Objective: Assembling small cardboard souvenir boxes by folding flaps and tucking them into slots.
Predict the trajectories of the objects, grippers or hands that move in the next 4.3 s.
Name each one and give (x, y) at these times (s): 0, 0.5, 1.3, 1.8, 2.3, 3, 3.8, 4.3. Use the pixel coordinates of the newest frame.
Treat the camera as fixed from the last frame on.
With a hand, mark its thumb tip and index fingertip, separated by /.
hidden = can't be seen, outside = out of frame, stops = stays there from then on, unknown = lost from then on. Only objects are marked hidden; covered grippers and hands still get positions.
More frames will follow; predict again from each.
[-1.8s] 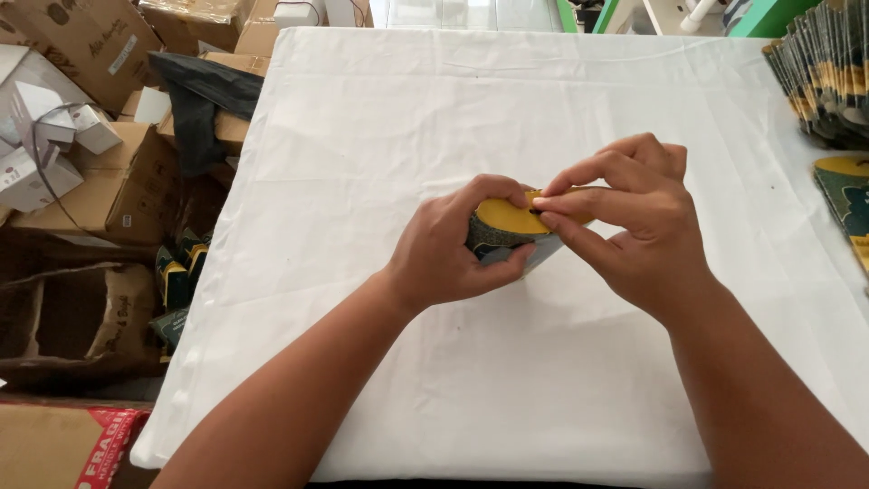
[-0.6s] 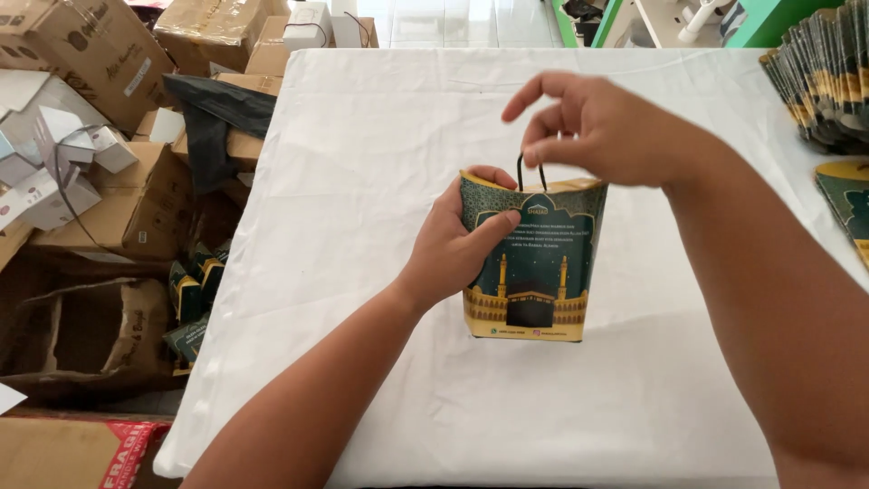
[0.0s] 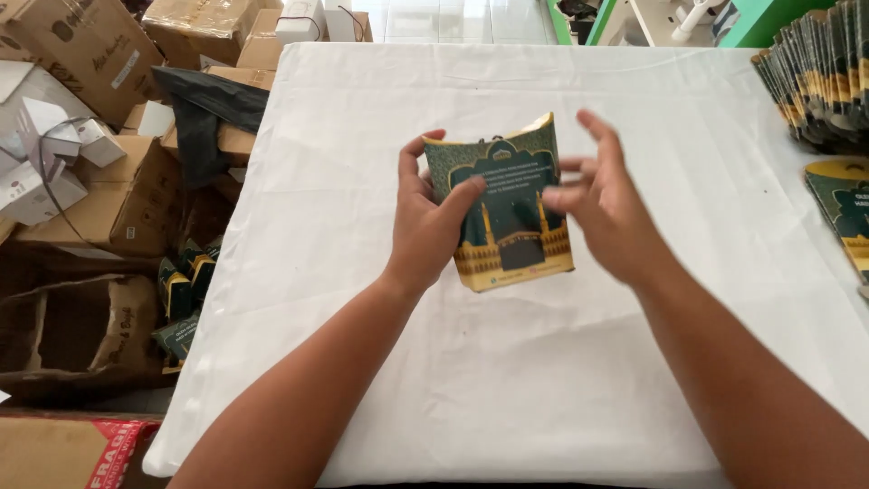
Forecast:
green and gold souvenir box: (502, 206) (529, 164) (480, 139) (74, 260) hidden hidden hidden hidden
green and gold souvenir box: (845, 211) (845, 211) (845, 211) (845, 211) (845, 211) (845, 211) outside (579, 149)
left hand: (477, 180)/(444, 141) (532, 205)/(496, 162) (435, 192)/(439, 163) (58, 303)/(60, 301) (121, 317)/(121, 319) (504, 215)/(515, 188) (499, 240)/(504, 209) (507, 189)/(493, 168)
right hand: (552, 192)/(579, 114) (532, 213)/(588, 154) (557, 264)/(560, 195) unknown

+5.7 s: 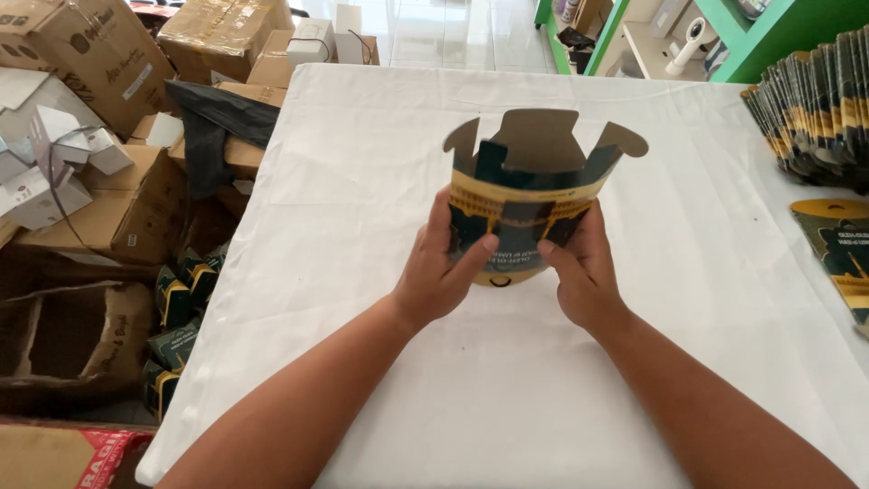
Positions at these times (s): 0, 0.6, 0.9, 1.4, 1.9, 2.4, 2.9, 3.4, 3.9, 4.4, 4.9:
green and gold souvenir box: (527, 206) (513, 213) (513, 224) (523, 243) (521, 244) (515, 243) (537, 211) (550, 219) (533, 226) (536, 229) (524, 222)
left hand: (494, 235)/(482, 180) (526, 259)/(471, 176) (538, 276)/(495, 204) (506, 247)/(512, 221) (502, 229)/(508, 228) (483, 212)/(491, 174) (543, 276)/(551, 254) (534, 264)/(528, 256) (521, 260)/(526, 247) (525, 260)/(528, 260) (515, 271)/(506, 213)
right hand: (546, 241)/(564, 178) (531, 242)/(609, 165) (548, 246)/(547, 214) (546, 243)/(534, 214) (560, 243)/(564, 227) (576, 265)/(573, 245) (579, 265)/(589, 226) (560, 269)/(537, 248) (562, 252)/(536, 237) (557, 260)/(553, 257) (542, 248)/(568, 219)

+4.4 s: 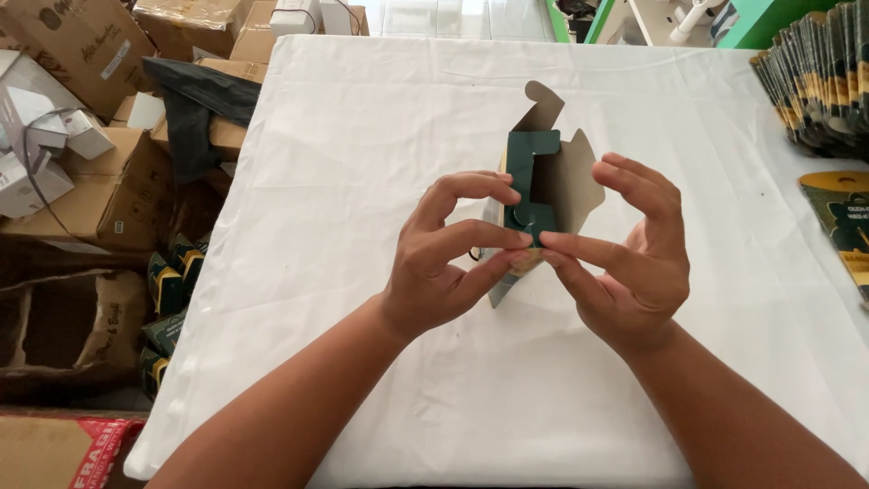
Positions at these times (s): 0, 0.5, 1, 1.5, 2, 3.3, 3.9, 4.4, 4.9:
green and gold souvenir box: (530, 211) (516, 203) (539, 219) (529, 217) (531, 217) (531, 205) (554, 228) (547, 230) (555, 229)
left hand: (519, 244)/(523, 243) (509, 256)/(498, 194) (528, 269)/(521, 213) (531, 257)/(535, 228) (523, 252)/(525, 229) (523, 240)/(495, 204) (517, 245)/(517, 235) (523, 256)/(523, 227) (532, 259)/(529, 233)
right hand: (553, 242)/(550, 239) (537, 231)/(565, 198) (572, 221)/(565, 201) (559, 264)/(558, 246) (569, 248)/(556, 233) (567, 315)/(581, 259) (535, 251)/(561, 235) (563, 224)/(552, 226) (557, 245)/(565, 246)

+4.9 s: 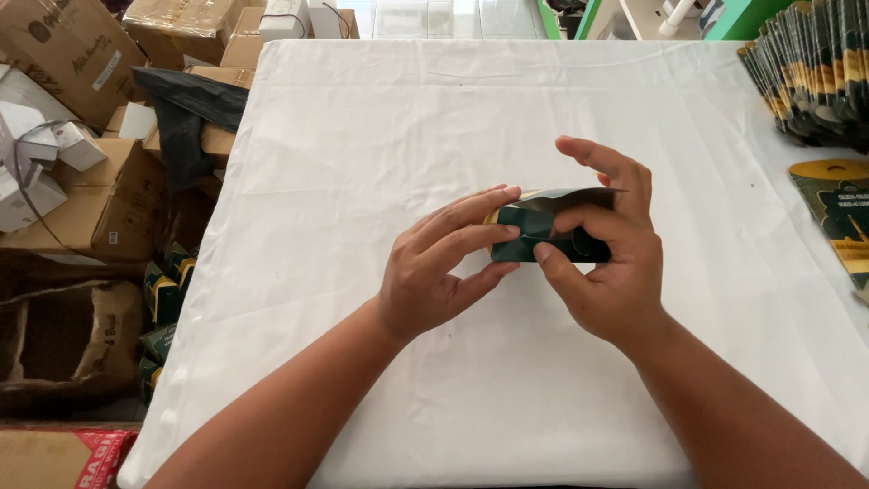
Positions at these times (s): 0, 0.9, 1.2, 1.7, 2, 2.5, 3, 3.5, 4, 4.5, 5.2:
green and gold souvenir box: (540, 227) (531, 213) (528, 226) (526, 229) (522, 225) (507, 221) (505, 218) (508, 190) (506, 219) (516, 233) (521, 267)
left hand: (518, 258)/(514, 231) (501, 238)/(505, 207) (531, 257)/(523, 212) (529, 255)/(521, 231) (527, 255)/(519, 224) (503, 235)/(501, 228) (507, 232)/(500, 223) (471, 206)/(461, 174) (473, 204)/(455, 175) (504, 354)/(496, 177) (531, 369)/(515, 258)
right hand: (543, 243)/(551, 244) (577, 216)/(560, 181) (548, 234)/(548, 205) (551, 218)/(562, 205) (546, 222)/(548, 197) (525, 258)/(557, 217) (532, 241)/(540, 221) (553, 205)/(571, 180) (508, 276)/(579, 172) (509, 336)/(540, 232) (556, 263)/(544, 192)

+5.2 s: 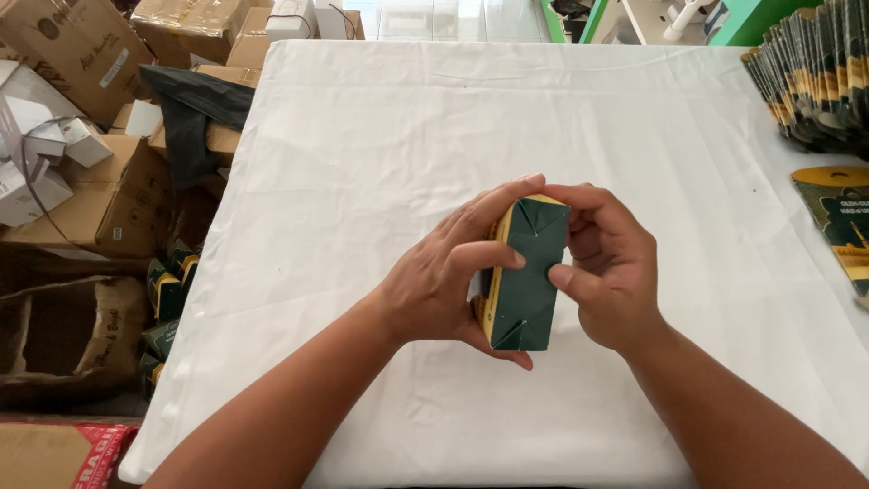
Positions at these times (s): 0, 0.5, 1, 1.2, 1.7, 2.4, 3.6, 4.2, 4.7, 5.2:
green and gold souvenir box: (521, 269) (536, 288) (528, 269) (521, 257) (520, 255) (519, 258) (510, 223) (528, 218) (519, 248) (523, 240)
left hand: (530, 370)/(516, 259) (532, 393)/(543, 281) (539, 361)/(532, 272) (536, 343)/(516, 271) (532, 342)/(505, 268) (538, 343)/(510, 273) (477, 237)/(421, 190) (479, 239)/(420, 185) (479, 262)/(514, 245) (504, 254)/(511, 205)
right hand: (557, 266)/(546, 195) (598, 231)/(566, 228) (544, 279)/(552, 225) (540, 268)/(553, 228) (549, 239)/(567, 223) (547, 248)/(544, 230) (555, 255)/(623, 150) (571, 236)/(635, 144) (560, 266)/(532, 247) (554, 268)/(637, 229)

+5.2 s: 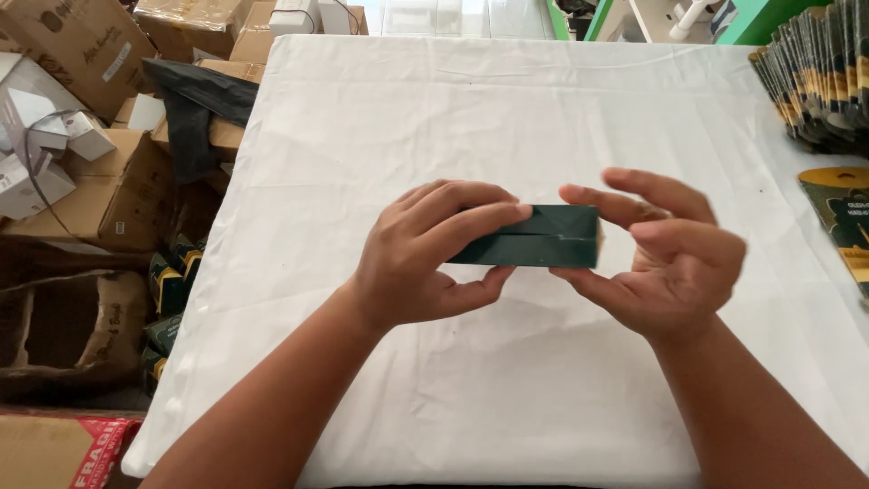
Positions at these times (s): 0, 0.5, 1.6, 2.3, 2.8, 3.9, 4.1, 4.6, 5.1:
green and gold souvenir box: (530, 238) (534, 136) (515, 228) stops
left hand: (510, 251)/(519, 202) (469, 225)/(419, 164) (517, 273)/(491, 178) (509, 267)/(492, 185) (514, 250)/(510, 210) (485, 218)/(477, 199) (481, 218)/(466, 201) (484, 219)/(468, 206) (485, 206)/(467, 159)
right hand: (560, 266)/(646, 227) (533, 307)/(512, 263) (653, 151)/(595, 147) (556, 149)/(559, 138) (565, 225)/(566, 205) (555, 227)/(572, 183) (557, 228)/(572, 191) (559, 227)/(569, 194) (552, 233)/(581, 180)

